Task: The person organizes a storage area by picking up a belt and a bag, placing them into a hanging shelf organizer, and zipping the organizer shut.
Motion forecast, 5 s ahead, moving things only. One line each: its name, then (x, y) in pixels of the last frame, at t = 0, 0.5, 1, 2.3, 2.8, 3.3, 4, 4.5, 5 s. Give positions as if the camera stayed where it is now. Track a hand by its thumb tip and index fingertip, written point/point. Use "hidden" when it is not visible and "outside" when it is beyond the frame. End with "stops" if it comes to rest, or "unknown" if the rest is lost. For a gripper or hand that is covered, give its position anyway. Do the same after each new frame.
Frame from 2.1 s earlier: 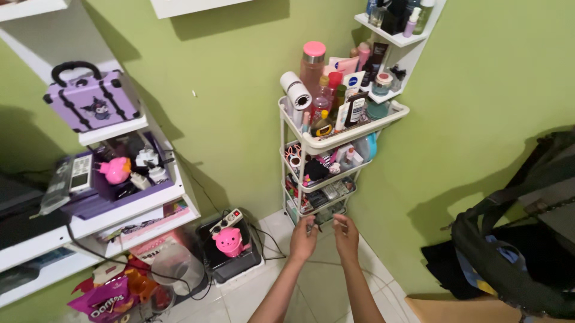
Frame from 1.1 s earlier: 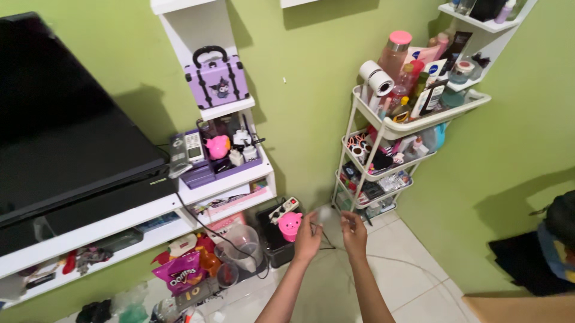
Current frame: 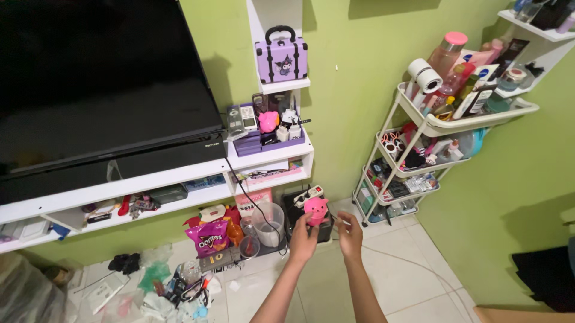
left hand: (316, 226)/(311, 212) (309, 229)/(303, 217) (275, 226)/(270, 214) (182, 235)/(178, 225) (160, 237)/(156, 225) (109, 257)/(106, 244) (80, 275)/(74, 261) (69, 282)/(63, 270) (5, 307)/outside
right hand: (339, 220)/(340, 214) (331, 221)/(331, 215) (300, 219)/(301, 212) (214, 228)/(215, 220) (197, 229)/(197, 220) (155, 246)/(157, 237) (121, 258)/(124, 249) (114, 264)/(117, 255) (63, 285)/(66, 275)

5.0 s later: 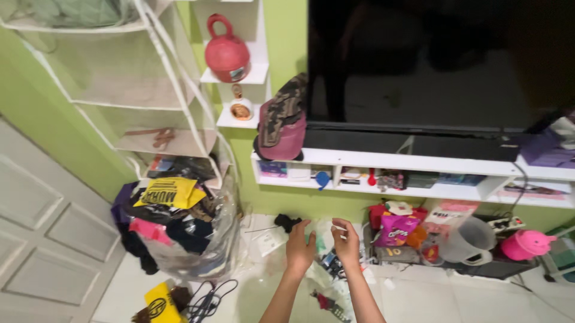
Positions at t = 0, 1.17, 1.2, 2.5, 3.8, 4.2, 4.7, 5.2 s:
thin brown belt: (158, 135) (158, 135) (158, 135) (158, 135) (158, 135) (158, 135) (158, 135) (140, 123)
left hand: (313, 234)/(308, 222) (251, 225)/(244, 213) (250, 224)/(244, 213) (200, 189)/(194, 179) (192, 148)/(182, 142) (186, 152)/(173, 147) (181, 155)/(167, 149) (177, 161)/(163, 154)
right hand: (334, 229)/(335, 221) (272, 215)/(273, 208) (271, 213)/(272, 207) (228, 186)/(228, 179) (223, 138)/(220, 136) (207, 142)/(203, 137) (202, 143)/(198, 138) (201, 144)/(196, 137)

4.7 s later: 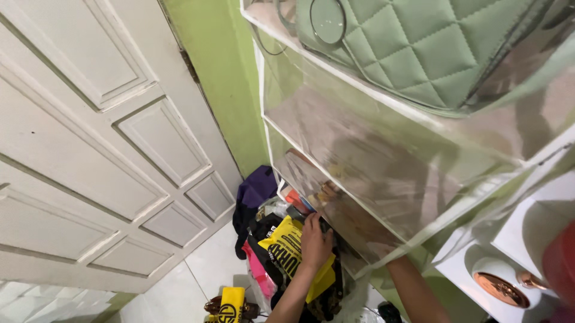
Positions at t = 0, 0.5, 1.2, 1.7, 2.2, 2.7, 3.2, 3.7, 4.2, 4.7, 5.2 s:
beige cosmetic tube: hidden hidden hidden hidden hidden hidden (354, 203) (381, 220) (390, 248) (388, 292) outside
thin brown belt: (323, 184) (318, 189) (328, 191) (330, 183) (326, 182) (328, 183) (329, 185) (345, 195) stops
left hand: (330, 231)/(319, 212) (322, 234)/(312, 215) (325, 235)/(316, 217) (331, 236)/(322, 218) (331, 231)/(322, 213) (332, 231)/(323, 213) (333, 233)/(324, 215) (337, 240)/(331, 222) (340, 258)/(340, 238) (353, 296)/(358, 275) outside/(378, 316)
right hand: (360, 214)/(359, 202) (358, 214)/(357, 201) (357, 214)/(359, 199) (358, 213)/(360, 196) (360, 217)/(363, 199) (358, 216)/(362, 196) (362, 225)/(365, 203) (380, 233)/(385, 223) (387, 259)/(397, 248) (393, 300)/(399, 293) outside

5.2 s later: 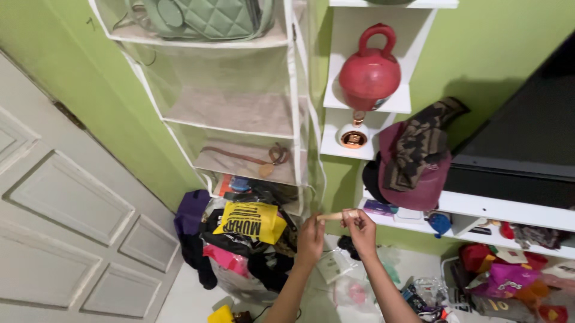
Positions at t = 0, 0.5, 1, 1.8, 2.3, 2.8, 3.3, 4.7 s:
beige cosmetic tube: (337, 216) (376, 243) (388, 252) (424, 272) (502, 291) (539, 295) (548, 284) outside
left hand: (322, 220)/(319, 212) (362, 238)/(357, 228) (383, 249)/(371, 234) (432, 281)/(423, 268) (516, 302)/(505, 287) (553, 313)/(539, 296) (569, 305)/(561, 290) outside
right hand: (346, 214)/(344, 213) (382, 248)/(384, 241) (393, 262)/(396, 255) (425, 290)/(428, 281) (499, 306)/(502, 296) (533, 313)/(535, 301) (536, 299)/(538, 291) outside

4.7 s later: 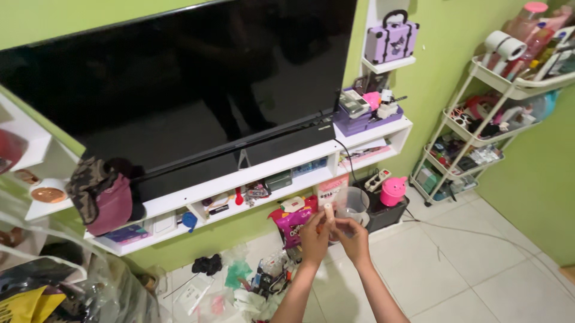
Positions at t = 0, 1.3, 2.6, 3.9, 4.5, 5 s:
beige cosmetic tube: (330, 214) (425, 178) (509, 143) (542, 75) (536, 58) (515, 72)
left hand: (331, 219)/(327, 211) (425, 183)/(421, 178) (508, 152)/(502, 143) (530, 84)/(530, 79) (524, 66)/(524, 61) (508, 75)/(508, 73)
right hand: (333, 227)/(334, 221) (421, 195)/(420, 189) (494, 162)/(496, 154) (523, 94)/(528, 87) (521, 73)/(521, 67) (502, 88)/(500, 81)

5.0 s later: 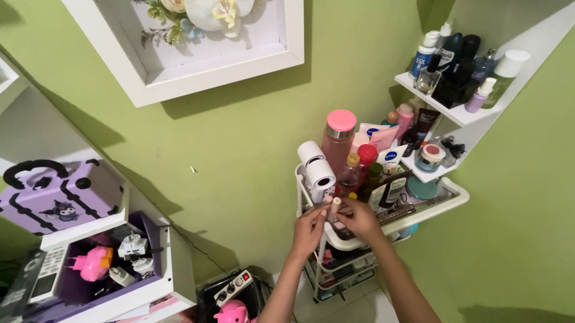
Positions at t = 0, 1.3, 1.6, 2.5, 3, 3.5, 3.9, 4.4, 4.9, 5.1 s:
left hand: (325, 211)/(329, 204) (323, 219)/(324, 215) (322, 220)/(324, 212) (319, 225)/(318, 212) (304, 246)/(305, 232) (291, 276)/(293, 260) (294, 296)/(295, 280) outside/(295, 316) outside outside
right hand: (336, 216)/(337, 203) (331, 221)/(333, 213) (333, 221)/(334, 214) (337, 218)/(339, 213) (331, 230)/(337, 227) (316, 267)/(318, 263) (312, 293)/(314, 289) outside/(313, 322) outside outside

